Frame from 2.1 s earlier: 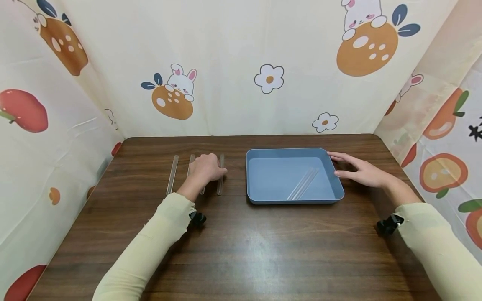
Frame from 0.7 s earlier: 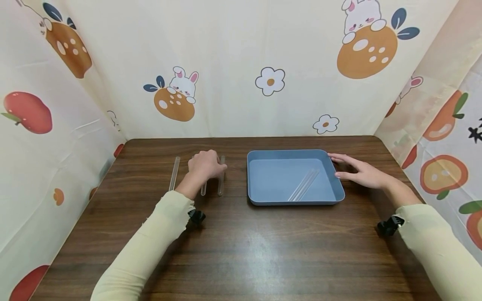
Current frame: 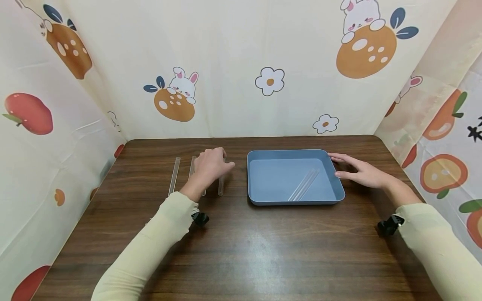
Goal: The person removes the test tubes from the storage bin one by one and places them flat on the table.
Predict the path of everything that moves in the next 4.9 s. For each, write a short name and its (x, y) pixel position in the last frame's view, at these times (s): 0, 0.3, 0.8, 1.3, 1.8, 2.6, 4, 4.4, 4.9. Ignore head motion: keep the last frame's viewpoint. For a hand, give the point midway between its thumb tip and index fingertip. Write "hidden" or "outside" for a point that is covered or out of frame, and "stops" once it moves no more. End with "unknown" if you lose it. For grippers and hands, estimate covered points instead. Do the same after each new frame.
clear glass test tube: (301, 186) (301, 186) (301, 186) (301, 186) (301, 186) (301, 186) (300, 183) (295, 178) (284, 173)
left hand: (228, 160) (237, 159) (253, 158) (271, 158) (288, 166) (305, 177) (302, 184) (301, 175) (289, 168)

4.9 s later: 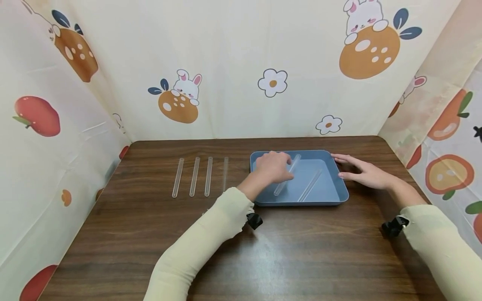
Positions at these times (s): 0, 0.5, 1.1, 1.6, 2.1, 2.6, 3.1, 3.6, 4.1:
clear glass test tube: (288, 175) (269, 170) (240, 167) (215, 169) (193, 168) (169, 169) (162, 171) (163, 176) (164, 178)
left hand: (293, 169) (272, 163) (241, 162) (216, 163) (193, 161) (169, 162) (160, 165) (161, 171) (161, 172)

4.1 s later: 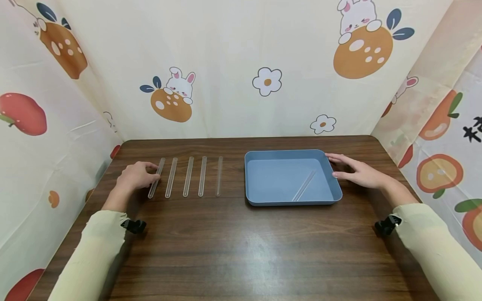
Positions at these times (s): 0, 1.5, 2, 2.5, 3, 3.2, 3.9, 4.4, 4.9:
left hand: (154, 172) (151, 168) (160, 166) (185, 165) (202, 160) (209, 160) (238, 157) (259, 157) (279, 158)

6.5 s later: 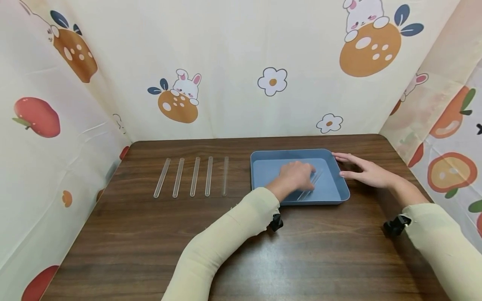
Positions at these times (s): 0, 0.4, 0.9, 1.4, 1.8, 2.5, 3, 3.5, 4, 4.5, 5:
clear glass test tube: (310, 186) (308, 186) (309, 185) (310, 180) (308, 178) (295, 172) (280, 168) (258, 165) (235, 160) (202, 161) (169, 162)
left hand: (317, 180) (316, 182) (317, 183) (318, 178) (314, 174) (300, 168) (284, 164) (261, 161) (237, 156) (203, 156) (170, 157)

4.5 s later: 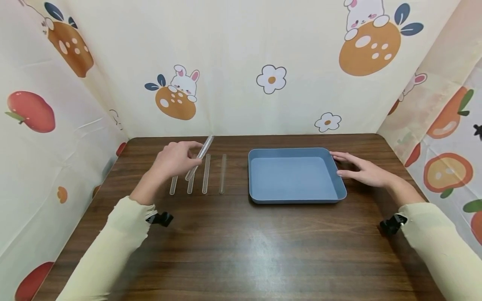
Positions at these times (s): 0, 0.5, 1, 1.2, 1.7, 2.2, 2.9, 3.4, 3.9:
clear glass test tube: (200, 158) (166, 159) (141, 160) (137, 161) (138, 169) (142, 174) stops
left hand: (201, 154) (167, 154) (139, 156) (135, 157) (136, 165) (141, 169) (141, 170) (140, 169) (132, 163)
right hand: (336, 163) (336, 163) (336, 163) (336, 163) (336, 163) (336, 162) (336, 163) (336, 161) (343, 153)

